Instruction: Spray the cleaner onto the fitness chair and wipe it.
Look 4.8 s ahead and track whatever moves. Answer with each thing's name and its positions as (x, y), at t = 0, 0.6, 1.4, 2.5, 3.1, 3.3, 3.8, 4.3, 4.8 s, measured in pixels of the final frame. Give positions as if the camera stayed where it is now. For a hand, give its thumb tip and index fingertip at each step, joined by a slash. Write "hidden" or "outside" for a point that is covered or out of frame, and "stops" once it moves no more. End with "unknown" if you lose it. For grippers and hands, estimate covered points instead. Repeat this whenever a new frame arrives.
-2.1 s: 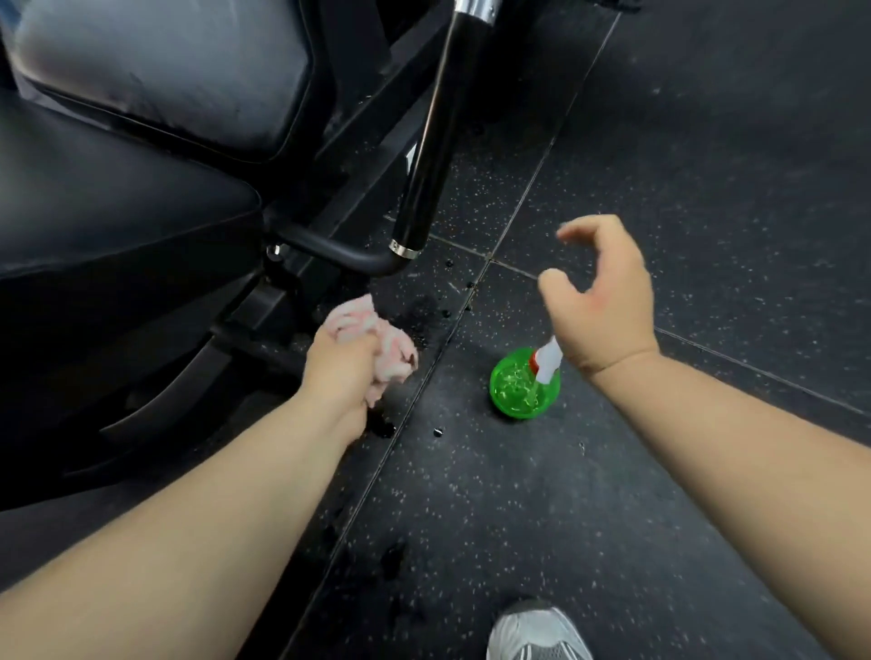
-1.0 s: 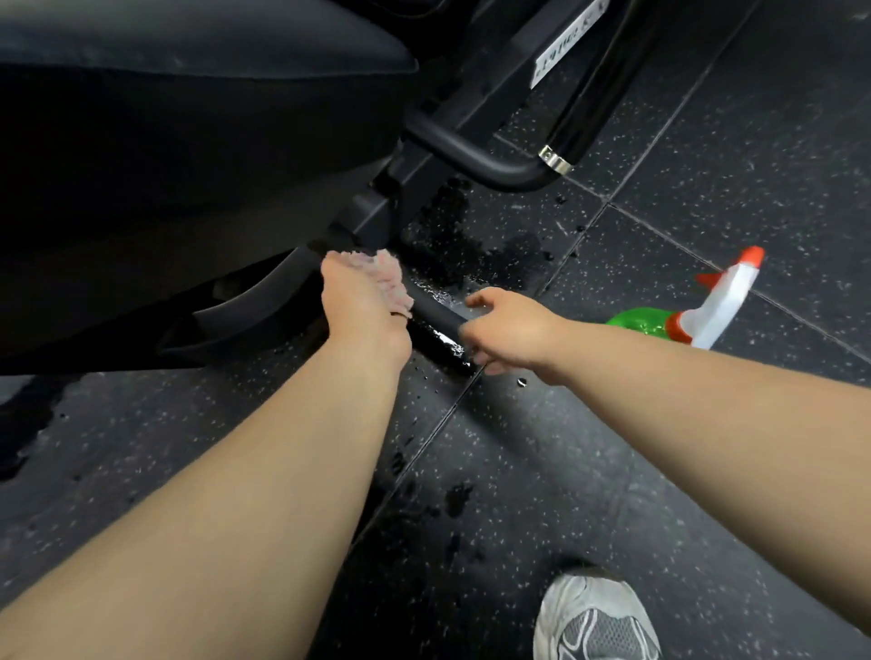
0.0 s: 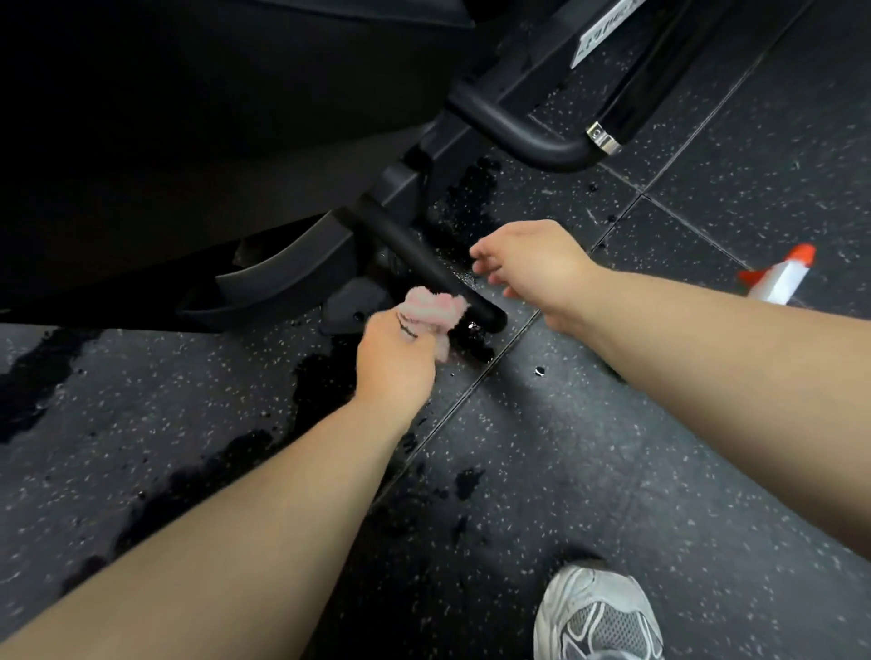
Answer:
pink and grey striped cloth: (431, 313) (386, 203) (482, 252) (515, 277) (447, 282) (449, 278) (457, 277) (355, 264) (406, 239)
left hand: (447, 317)/(452, 346) (341, 253)/(341, 194) (345, 277)/(373, 190) (403, 277)/(410, 230) (433, 278)/(440, 254) (406, 252)/(414, 239) (421, 296)/(419, 244) (348, 255)/(346, 270) (367, 198)/(371, 216)
right hand: (477, 249)/(471, 264) (387, 204)/(370, 185) (503, 271)/(484, 273) (518, 262)/(508, 285) (484, 305)/(499, 280) (484, 283)/(496, 273) (488, 272)/(490, 245) (475, 261)/(478, 231) (473, 276)/(471, 250)

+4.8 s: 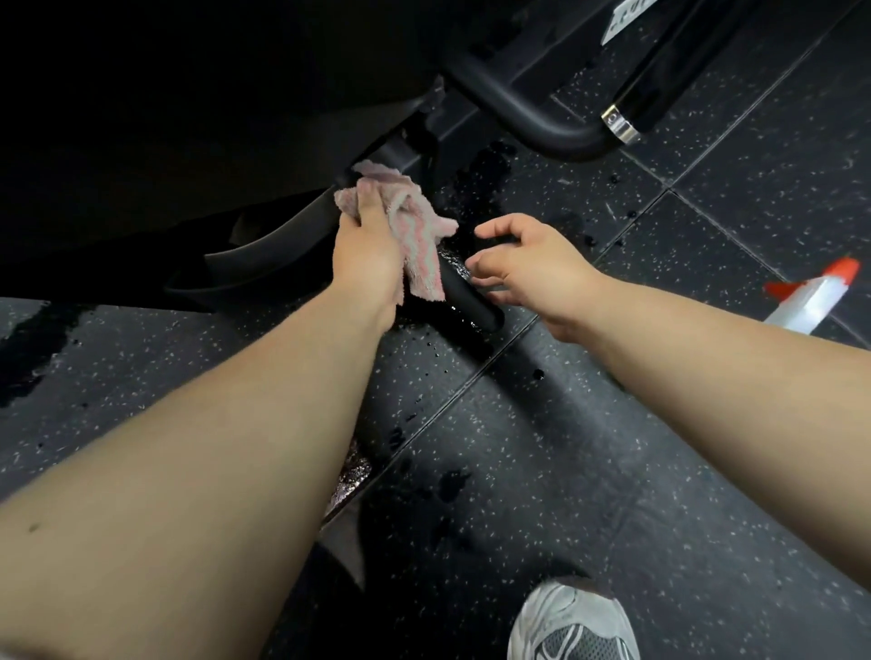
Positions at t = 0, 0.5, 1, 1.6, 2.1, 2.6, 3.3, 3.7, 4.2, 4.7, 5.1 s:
pink and grey striped cloth: (404, 225) (482, 340) (489, 319) (505, 343) (654, 296) (714, 354) hidden hidden hidden hidden outside
green spray bottle: (789, 318) (789, 318) (789, 318) (789, 318) (789, 318) (784, 455) hidden hidden hidden hidden outside
left hand: (361, 179)/(369, 199) (452, 311)/(478, 322) (467, 286)/(493, 301) (503, 299)/(545, 331) (685, 257)/(686, 279) (717, 347)/(729, 358) unknown
right hand: (471, 269)/(471, 241) (492, 287)/(478, 292) (543, 258)/(529, 247) (626, 285)/(596, 273) (670, 380)/(842, 293) (808, 374)/(836, 364) unknown

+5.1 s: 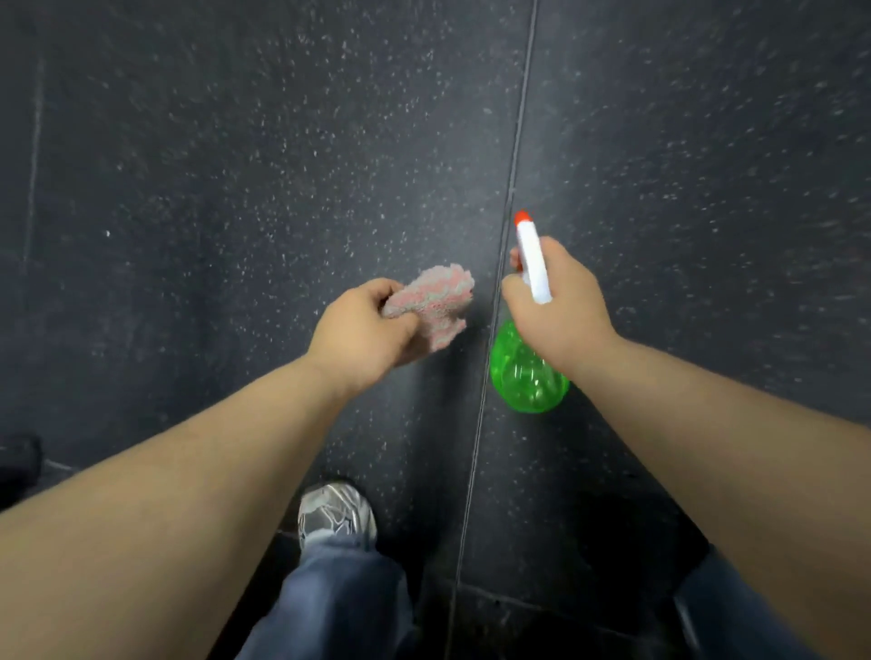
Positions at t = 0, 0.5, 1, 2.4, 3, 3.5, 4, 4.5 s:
pink and grey striped cloth: (431, 308) (393, 333) (343, 308) hidden hidden hidden hidden hidden
green spray bottle: (528, 363) (475, 359) (460, 321) hidden hidden hidden hidden hidden
left hand: (407, 321)/(422, 310) (373, 342)/(381, 337) (323, 319)/(332, 310) unknown
right hand: (512, 278)/(517, 274) (429, 300)/(436, 296) (391, 277)/(394, 269) unknown

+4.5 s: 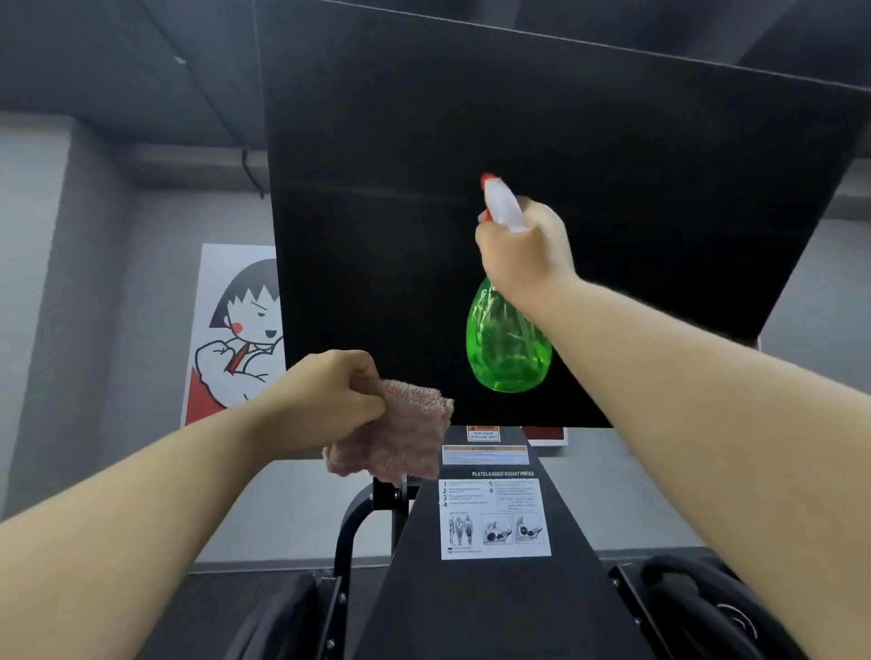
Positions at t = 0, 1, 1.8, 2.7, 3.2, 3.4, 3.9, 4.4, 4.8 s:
pink and grey striped cloth: (395, 430) outside outside outside (721, 343) (734, 250) (723, 213) (752, 208) (828, 161)
green spray bottle: (508, 333) outside outside outside hidden hidden hidden hidden hidden
left hand: (374, 400)/(380, 403) outside outside outside (703, 321)/(711, 309) (682, 273)/(698, 260) (676, 210)/(694, 170) (742, 179)/(756, 115) (740, 179)/(759, 117)
right hand: (493, 214)/(491, 232) (867, 651)/outside outside outside (710, 336)/(702, 320) (744, 252)/(732, 225) (720, 237)/(734, 192) (750, 227)/(745, 206) (807, 190)/(829, 151)

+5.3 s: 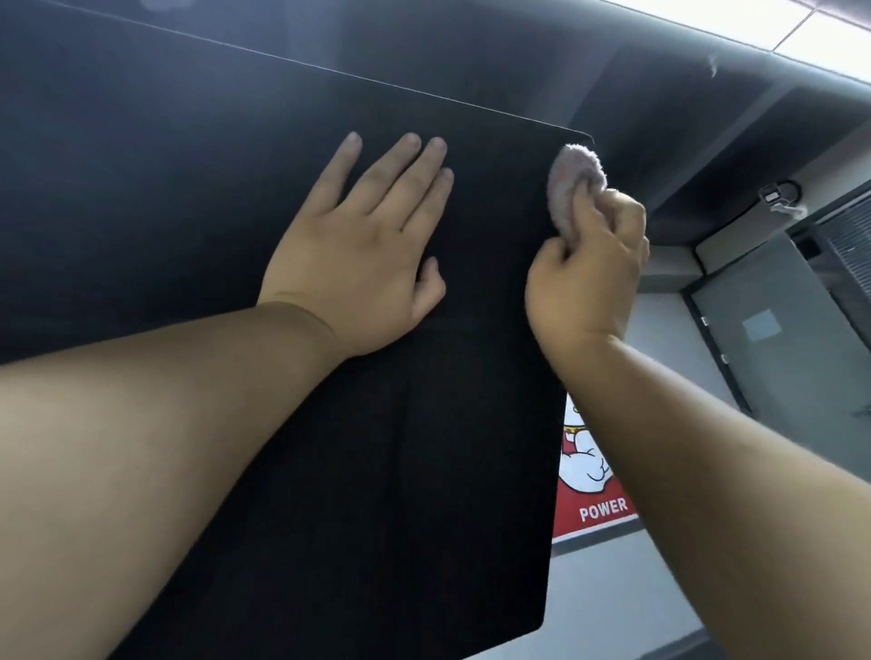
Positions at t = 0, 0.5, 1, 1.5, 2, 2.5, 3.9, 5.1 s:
pink and grey striped cloth: (573, 188) (573, 190) (535, 143) (474, 123) (345, 193) (236, 263) (13, 154) outside
left hand: (432, 249)/(433, 154) (366, 275)/(395, 206) (243, 245)/(257, 149) (204, 250)/(212, 166) (143, 248)/(159, 160) (88, 243)/(98, 140) outside outside
right hand: (566, 244)/(571, 170) (582, 218)/(576, 193) (532, 188)/(533, 123) (479, 186)/(463, 110) (395, 254)/(359, 178) (306, 306)/(250, 231) (79, 246)/(9, 149) (134, 238)/(125, 134)

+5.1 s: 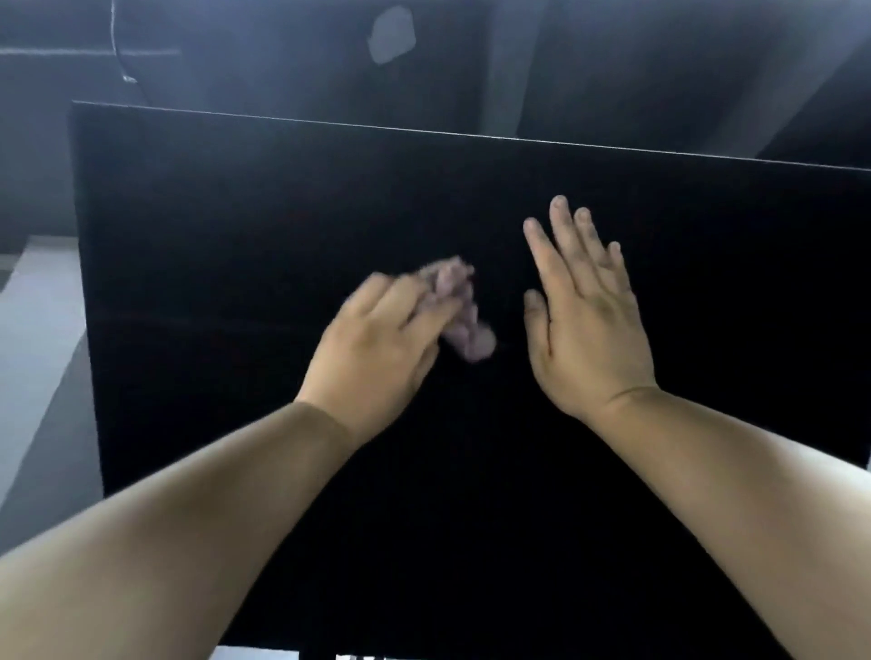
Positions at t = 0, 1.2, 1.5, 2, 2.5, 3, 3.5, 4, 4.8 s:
pink and grey striped cloth: (453, 302) (385, 354) (328, 181) (274, 155) (181, 101) (95, 127) (90, 242) (99, 366) (135, 379)
left hand: (416, 326)/(448, 291) (357, 361)/(383, 341) (299, 203)/(315, 150) (229, 160)/(256, 132) (135, 120)/(167, 104) (37, 165)/(84, 137) (36, 259)/(73, 220) (67, 388)/(105, 341) (126, 390)/(104, 351)
right hand: (535, 290)/(536, 218) (456, 298)/(442, 223) (417, 286)/(411, 208) (350, 270)/(336, 190) (319, 281)/(312, 199) (243, 287)/(231, 199) (224, 317)/(204, 231) (236, 359)/(216, 273) (155, 462)/(148, 352)

